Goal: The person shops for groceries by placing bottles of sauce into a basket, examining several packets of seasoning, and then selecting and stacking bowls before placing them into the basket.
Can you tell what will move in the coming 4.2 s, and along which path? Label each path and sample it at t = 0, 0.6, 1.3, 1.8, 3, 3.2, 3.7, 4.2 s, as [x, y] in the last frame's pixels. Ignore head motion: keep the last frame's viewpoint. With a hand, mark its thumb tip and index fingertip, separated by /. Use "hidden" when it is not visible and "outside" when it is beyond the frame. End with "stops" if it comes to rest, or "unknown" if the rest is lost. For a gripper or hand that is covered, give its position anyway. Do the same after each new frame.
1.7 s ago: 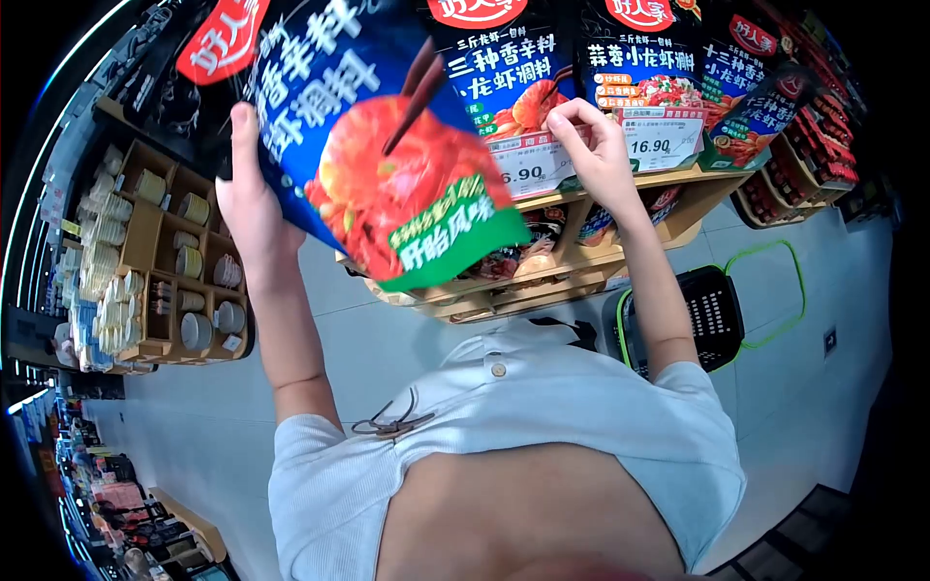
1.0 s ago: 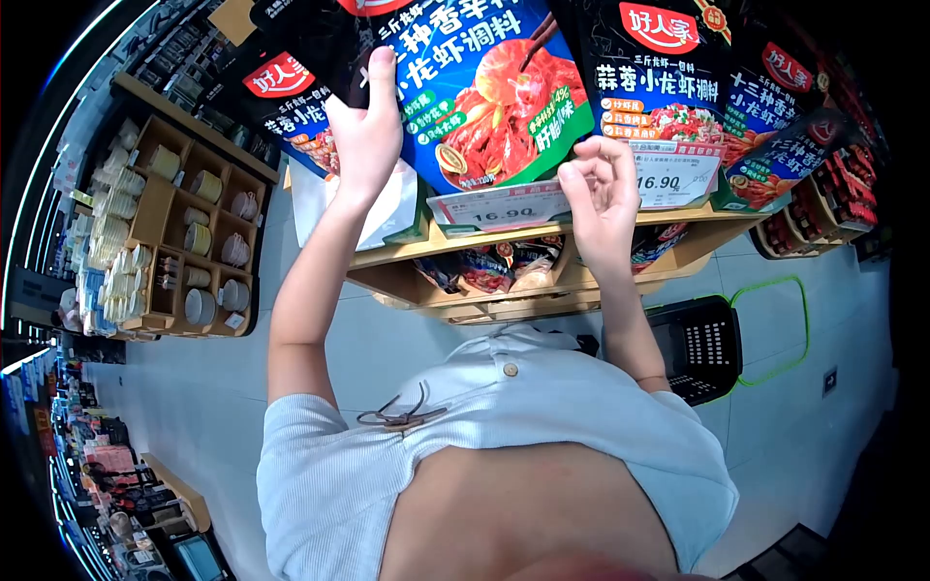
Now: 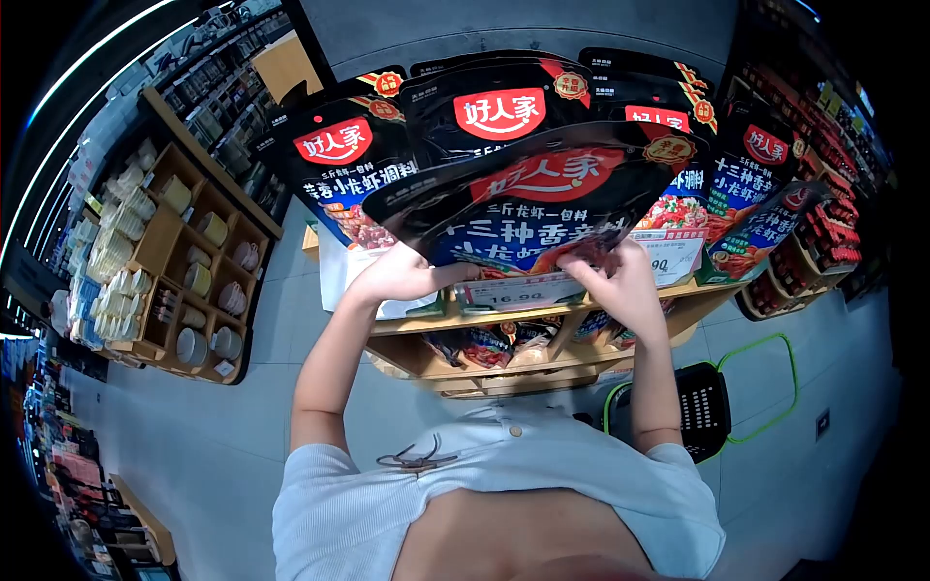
blue and black crayfish seasoning packet: [526, 215] [563, 199] [563, 207] [533, 225] [531, 313] [524, 306] [513, 319] [526, 336]
left hand: [474, 274]/[480, 242] [469, 235]/[415, 168] [441, 216]/[434, 193] [521, 95]/[507, 39] [503, 93]/[502, 85] [496, 95]/[500, 88] [403, 238]/[435, 195] [448, 277]/[479, 243]
right hand: [565, 264]/[578, 243] [588, 251]/[586, 250] [593, 246]/[600, 273] [578, 254]/[581, 243] [566, 304]/[560, 243] [570, 309]/[558, 238] [558, 300]/[543, 246] [542, 285]/[535, 246]

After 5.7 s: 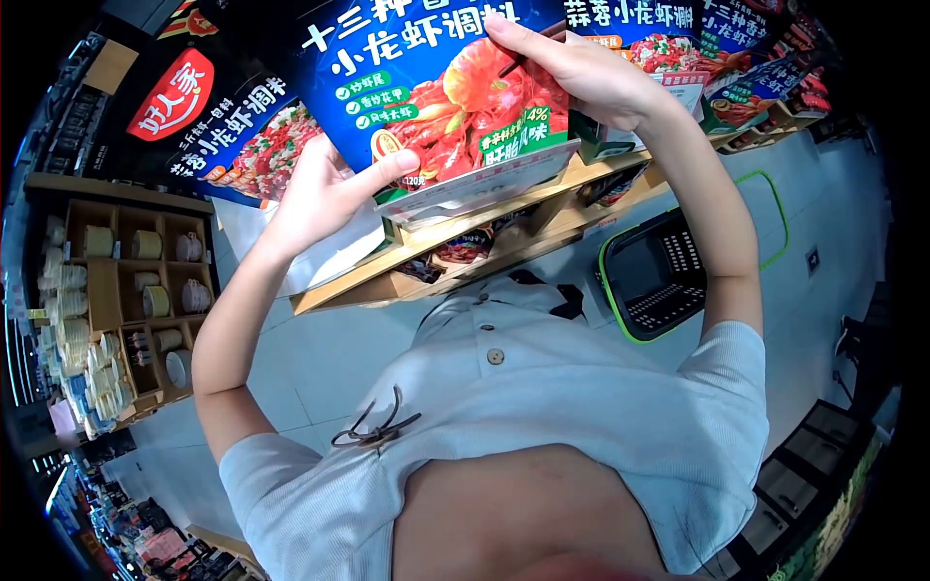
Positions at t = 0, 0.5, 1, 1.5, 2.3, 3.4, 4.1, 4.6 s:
blue and black crayfish seasoning packet: [429, 65] [437, 63] [511, 51] [528, 46] [531, 47] outside [281, 167] [277, 179]
left hand: [410, 161]/[411, 138] [432, 174]/[421, 135] [410, 188]/[395, 154] [411, 187]/[408, 164] [436, 241]/[401, 185] [199, 127]/[222, 94] [231, 252]/[233, 239] [201, 247]/[221, 266]
right hand: [494, 29]/[487, 68] [493, 29]/[481, 67] [501, 146]/[499, 161] [520, 124]/[490, 109] [528, 79]/[548, 117] outside [245, 109]/[303, 102] [185, 78]/[236, 68]

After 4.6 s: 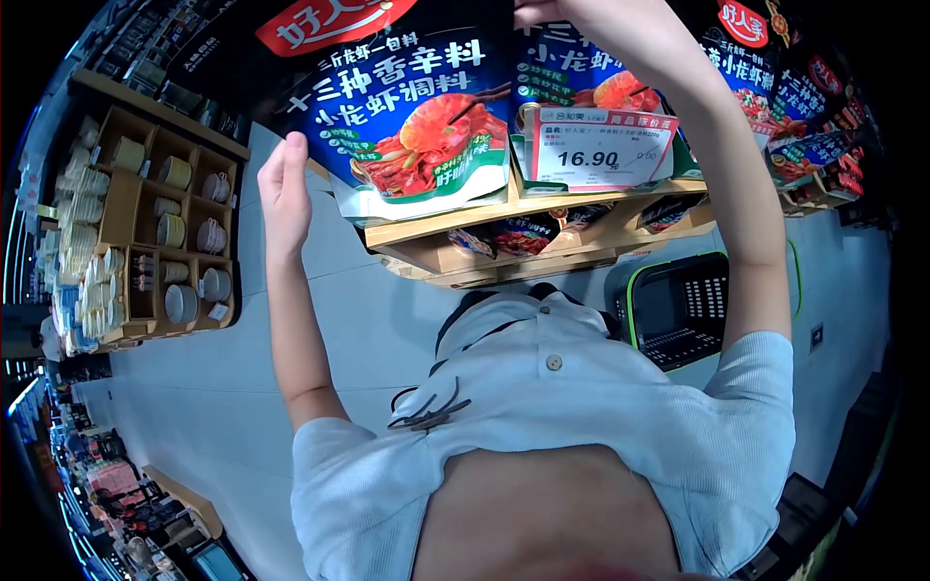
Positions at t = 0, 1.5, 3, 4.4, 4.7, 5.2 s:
blue and black crayfish seasoning packet: [400, 102] [340, 99] [396, 99] stops
left hand: [298, 137]/[309, 167] [195, 73]/[240, 40] [417, 363]/[417, 357] [608, 491]/[607, 486] [623, 455]/[617, 454] [677, 381]/[670, 384]
right hand: outside outside [491, 438]/[488, 429] [609, 527]/[609, 513] [684, 520]/[683, 510] [751, 458]/[747, 453]

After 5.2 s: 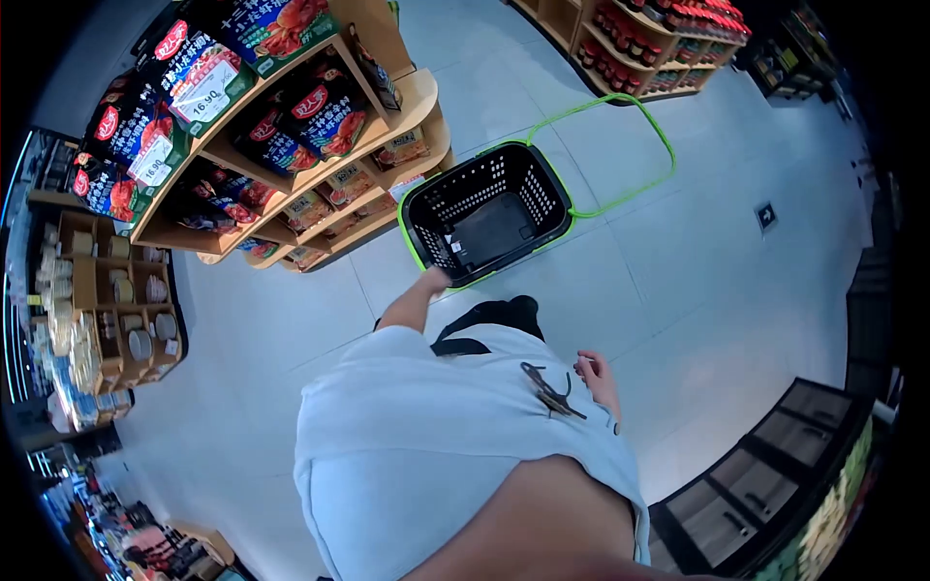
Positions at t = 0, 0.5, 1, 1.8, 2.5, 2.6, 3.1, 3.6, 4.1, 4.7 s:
black shopping basket with green handle: [487, 214] [487, 214] [487, 214] [525, 181] [616, 147] [621, 148] [604, 134] [546, 143] [427, 232] [287, 345]
left hand: [448, 283]/[442, 289] [626, 192]/[621, 196] [567, 210]/[567, 214] [673, 137]/[670, 147] [732, 102]/[721, 110] [735, 103]/[727, 112] [716, 86]/[714, 97] [668, 75]/[664, 89] [593, 127]/[590, 145] [421, 244]/[415, 255]
right hand: [581, 357]/[580, 353] [655, 360]/[650, 362] [734, 210]/[731, 213] [721, 123]/[719, 126] [718, 106]/[716, 103] [722, 105]/[721, 101] [687, 70]/[686, 69] [632, 61]/[633, 60] [560, 121]/[560, 119] [384, 240]/[394, 227]

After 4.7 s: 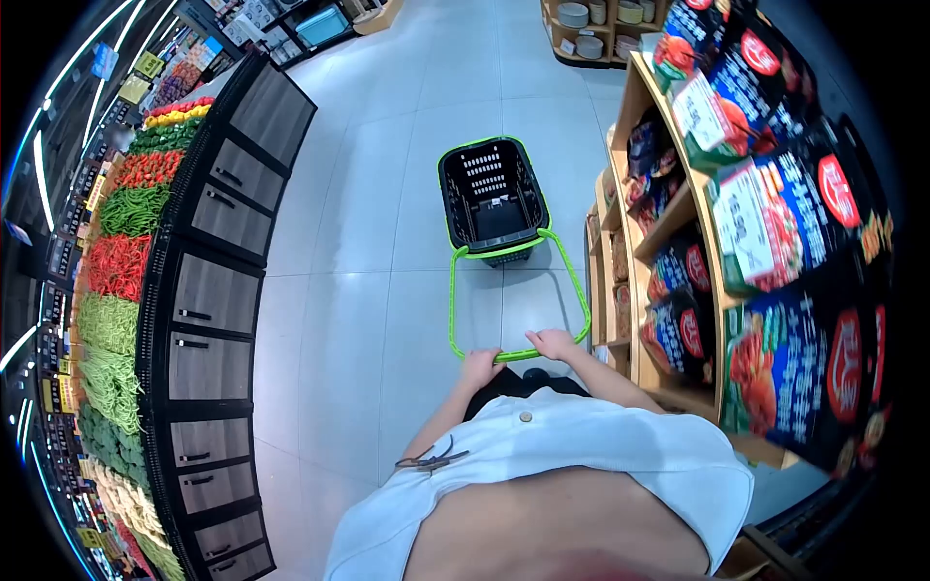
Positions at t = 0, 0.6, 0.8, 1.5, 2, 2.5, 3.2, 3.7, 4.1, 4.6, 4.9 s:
black shopping basket with green handle: [493, 198] [456, 92] [451, 71] [446, 23] outside outside outside outside stops
left hand: [505, 366]/[500, 356] [442, 191]/[420, 173] [428, 162]/[420, 148] [411, 68]/[411, 65] [427, 21]/[427, 21] [447, 2]/[450, 2] outside outside outside stops
right hand: [526, 335]/[540, 346] [458, 184]/[474, 193] [443, 149]/[460, 161] [429, 66]/[438, 74] [443, 15]/[449, 20] outside outside outside outside outside outside

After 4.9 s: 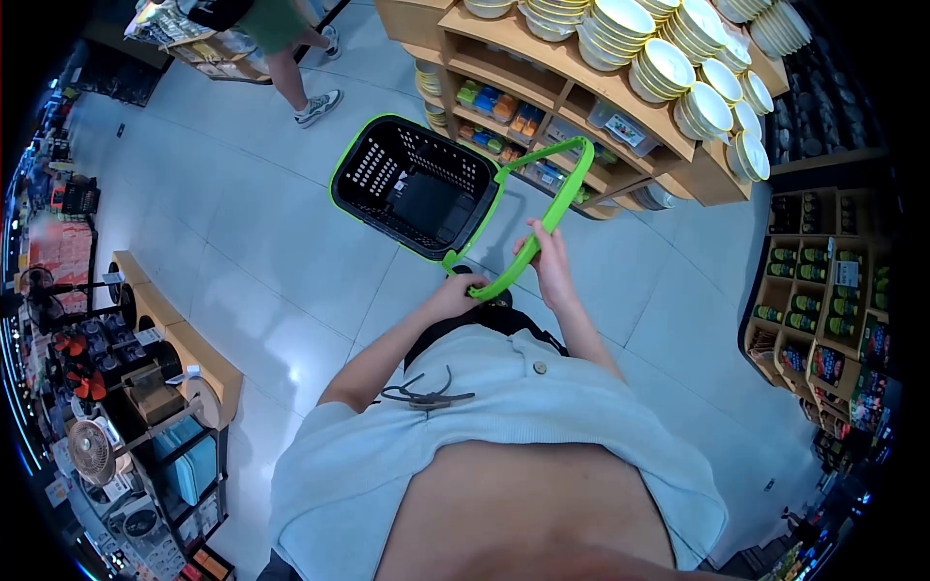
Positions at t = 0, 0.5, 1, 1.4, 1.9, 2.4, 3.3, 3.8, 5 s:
black shopping basket with green handle: [416, 189] [388, 178] [373, 159] [398, 174] [407, 177] [418, 180] stops
stack of white yellow-rimmed bowls: [705, 112] [705, 112] [705, 112] [705, 112] [705, 112] [705, 112] [705, 112] [696, 108] [699, 157]
left hand: [487, 298]/[487, 289] [407, 238]/[405, 232] [313, 176]/[307, 168] [326, 179]/[319, 179] [345, 174]/[341, 168] [402, 177]/[402, 180] [688, 133]/[669, 132] [721, 111]/[699, 115] [707, 164]/[698, 122]
right hand: [537, 220]/[525, 224] [385, 185]/[389, 191] [308, 156]/[308, 141] [362, 180]/[365, 184] [437, 196]/[441, 204] [510, 249]/[512, 256] [706, 184]/[696, 187] [732, 126]/[719, 134] [724, 168]/[729, 153]

